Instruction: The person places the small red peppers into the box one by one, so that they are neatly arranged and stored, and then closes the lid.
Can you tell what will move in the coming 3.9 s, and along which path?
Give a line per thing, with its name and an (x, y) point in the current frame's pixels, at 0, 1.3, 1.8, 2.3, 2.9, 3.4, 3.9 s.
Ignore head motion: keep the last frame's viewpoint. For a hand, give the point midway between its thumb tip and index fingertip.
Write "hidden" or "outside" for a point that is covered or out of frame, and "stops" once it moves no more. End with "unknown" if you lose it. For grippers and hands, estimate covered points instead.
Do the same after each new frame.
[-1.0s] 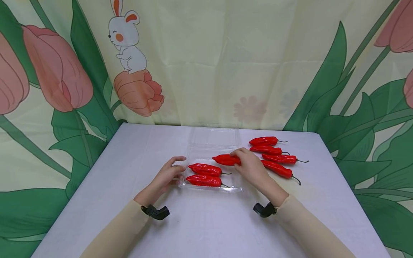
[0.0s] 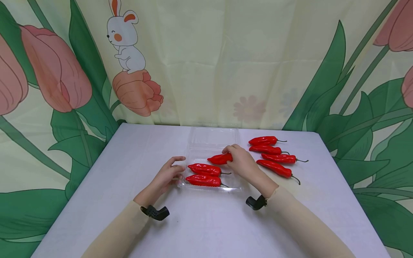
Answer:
red chili pepper: (221, 159) (205, 159) (207, 160) stops
right hand: (227, 160) (214, 160) (215, 159) (219, 157) (226, 157) (233, 158) (243, 157)

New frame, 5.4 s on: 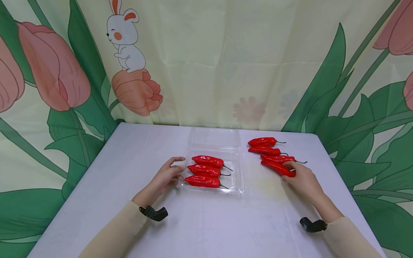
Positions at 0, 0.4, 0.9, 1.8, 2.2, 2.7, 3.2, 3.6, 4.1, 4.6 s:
red chili pepper: (278, 168) (279, 169) (278, 168) (273, 166) (268, 164) (260, 162) (251, 164) (242, 166) (229, 168) (217, 174)
right hand: (285, 173) (288, 174) (287, 174) (284, 169) (279, 166) (272, 163) (262, 165) (252, 167) (240, 169) (226, 175)

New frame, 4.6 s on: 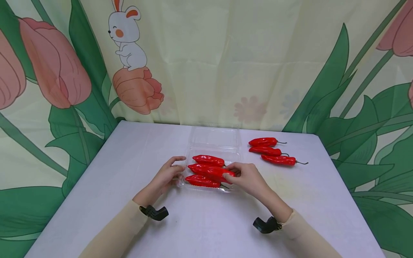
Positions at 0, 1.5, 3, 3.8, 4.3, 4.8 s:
red chili pepper: (217, 173) (203, 180) stops
right hand: (227, 175) (216, 173) (242, 163) (264, 162) (278, 159) (290, 159)

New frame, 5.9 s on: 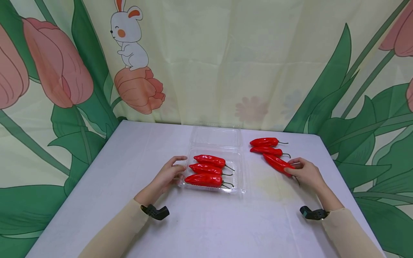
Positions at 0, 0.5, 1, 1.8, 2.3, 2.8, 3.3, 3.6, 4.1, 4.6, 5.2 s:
red chili pepper: (279, 166) (276, 165) (272, 164) (267, 161) (260, 161) (250, 159) (240, 160) (235, 160) (224, 164) (215, 166) (207, 168)
right hand: (290, 167) (287, 167) (284, 166) (279, 163) (272, 163) (263, 161) (252, 161) (247, 161) (235, 163) (226, 165) (218, 167)

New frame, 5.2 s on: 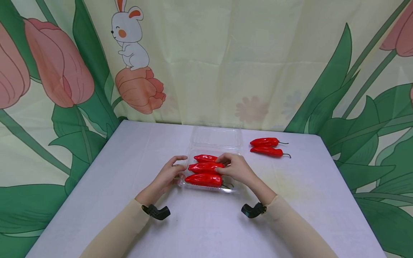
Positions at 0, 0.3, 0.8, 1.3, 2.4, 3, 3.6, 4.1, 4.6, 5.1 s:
right hand: (218, 167) (218, 165) (226, 159) (242, 153) (265, 151) (272, 149) (270, 152) stops

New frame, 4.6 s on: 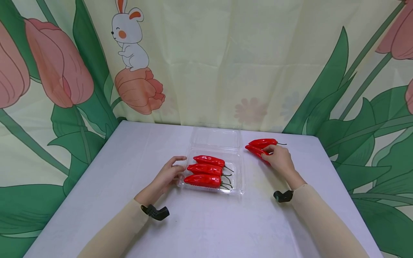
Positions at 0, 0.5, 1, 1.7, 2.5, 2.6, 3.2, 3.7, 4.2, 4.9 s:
red chili pepper: (259, 153) (260, 151) (256, 148) (243, 146) (225, 153) (222, 154) (208, 159) stops
right hand: (266, 154) (267, 152) (264, 148) (250, 145) (232, 152) (229, 152) (216, 158) (209, 159) (213, 154) (223, 151)

